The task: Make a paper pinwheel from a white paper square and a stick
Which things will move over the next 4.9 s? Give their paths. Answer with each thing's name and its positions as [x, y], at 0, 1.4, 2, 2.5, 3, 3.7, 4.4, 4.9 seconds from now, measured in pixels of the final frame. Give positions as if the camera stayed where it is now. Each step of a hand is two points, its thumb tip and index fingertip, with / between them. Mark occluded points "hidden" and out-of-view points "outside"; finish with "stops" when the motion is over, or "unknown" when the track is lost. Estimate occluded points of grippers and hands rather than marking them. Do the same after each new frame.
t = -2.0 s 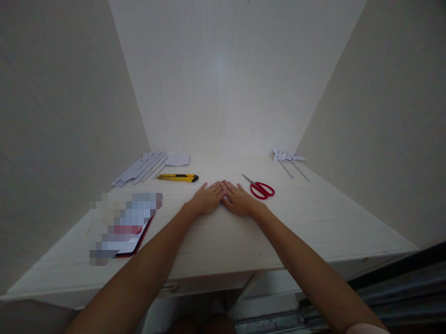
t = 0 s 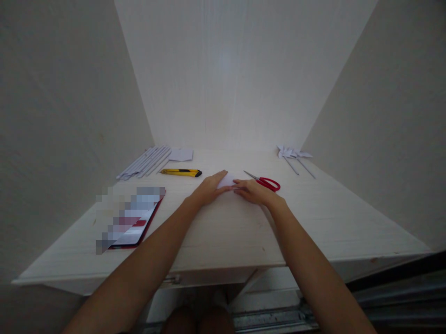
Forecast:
left hand: [231, 188]/[227, 172] [224, 184]/[229, 177] [222, 179]/[228, 175] [229, 179]/[229, 172] stops
right hand: [236, 191]/[229, 189] [234, 188]/[232, 189] [235, 183]/[233, 185] [235, 180]/[236, 181] [233, 180]/[237, 181] [234, 179]/[237, 180] [233, 180]/[235, 177] [233, 178]/[236, 182]

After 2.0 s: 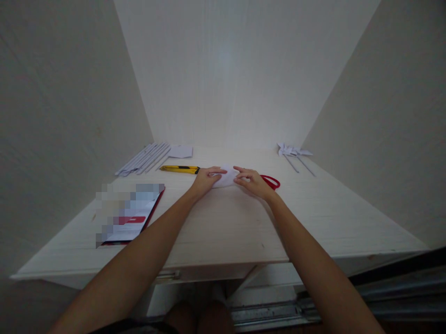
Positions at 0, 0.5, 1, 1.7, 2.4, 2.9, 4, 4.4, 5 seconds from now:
white paper square: [226, 177] [230, 177] [228, 180] [229, 181] [229, 182] [231, 184] [231, 185] [232, 187] [235, 183]
left hand: [221, 176]/[227, 172] [229, 176]/[229, 169] [229, 174]/[228, 174] [228, 173]/[227, 174] [229, 172]/[228, 173] [230, 174]/[230, 176] [231, 175]/[231, 176] [234, 178]/[233, 180] [233, 180]/[232, 180]

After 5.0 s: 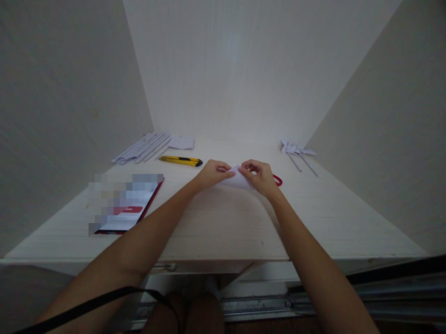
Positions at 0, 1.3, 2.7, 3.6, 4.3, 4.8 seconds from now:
white paper square: [237, 178] [242, 163] [239, 170] [238, 172] [234, 175] [238, 167]
left hand: [236, 175]/[235, 174] [227, 157]/[228, 156] [165, 183]/[167, 175] [242, 173]/[237, 182] [239, 187]/[237, 193] [237, 172]/[226, 180]
right hand: [240, 168]/[240, 170] [252, 157]/[253, 158] [250, 162]/[249, 164] [242, 166]/[242, 167] [237, 170]/[237, 172] [248, 161]/[247, 163]

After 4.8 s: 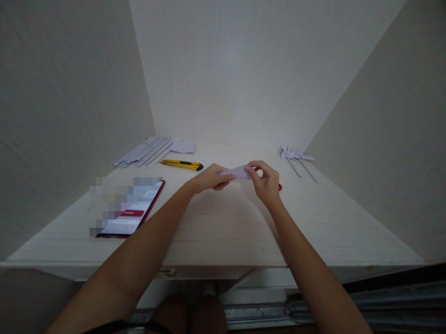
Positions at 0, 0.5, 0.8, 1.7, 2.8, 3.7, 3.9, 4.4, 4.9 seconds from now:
white paper square: [238, 173] [242, 167] [242, 168] [241, 172] [233, 181] [233, 183] [234, 184] [242, 169] [242, 171]
left hand: [237, 178]/[227, 185] [233, 162]/[233, 164] [232, 164]/[230, 165] [233, 174]/[230, 171] [242, 185]/[228, 196] [244, 187]/[229, 198] [244, 187]/[230, 201] [239, 169]/[240, 167] [237, 167]/[236, 165]
right hand: [248, 167]/[247, 169] [253, 162]/[253, 164] [252, 163]/[254, 164] [253, 165]/[252, 167] [236, 176]/[235, 176] [235, 177]/[232, 178] [235, 177]/[233, 179] [252, 163]/[248, 164] [253, 162]/[249, 163]

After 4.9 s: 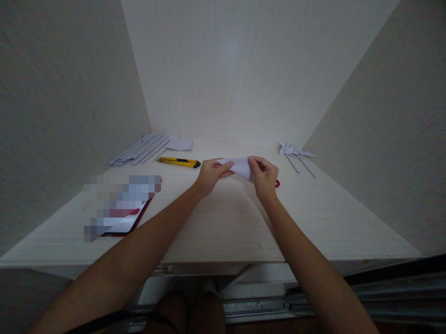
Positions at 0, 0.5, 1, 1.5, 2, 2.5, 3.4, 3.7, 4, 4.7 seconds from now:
left hand: [234, 163]/[234, 162] [223, 155]/[233, 156] [236, 162]/[239, 170] [237, 167]/[238, 171] [239, 172]/[239, 175] [240, 175]/[239, 174] [242, 176]/[243, 177] [241, 178]/[242, 177] [241, 177]/[242, 182] [245, 180]/[239, 186]

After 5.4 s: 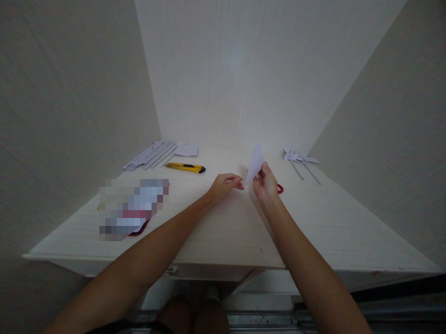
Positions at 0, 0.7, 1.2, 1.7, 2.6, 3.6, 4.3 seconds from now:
white paper square: [255, 163] [255, 163] [244, 171] [238, 170] stops
left hand: [243, 180]/[244, 181] [243, 186]/[244, 190] [243, 176]/[243, 171] [238, 173]/[236, 183] [230, 168]/[238, 174] [231, 168]/[231, 175] [229, 168]/[230, 174]
right hand: [264, 163]/[264, 164] [265, 163]/[265, 165] [255, 160]/[254, 165] [249, 163]/[248, 167] [247, 166]/[247, 169] stops

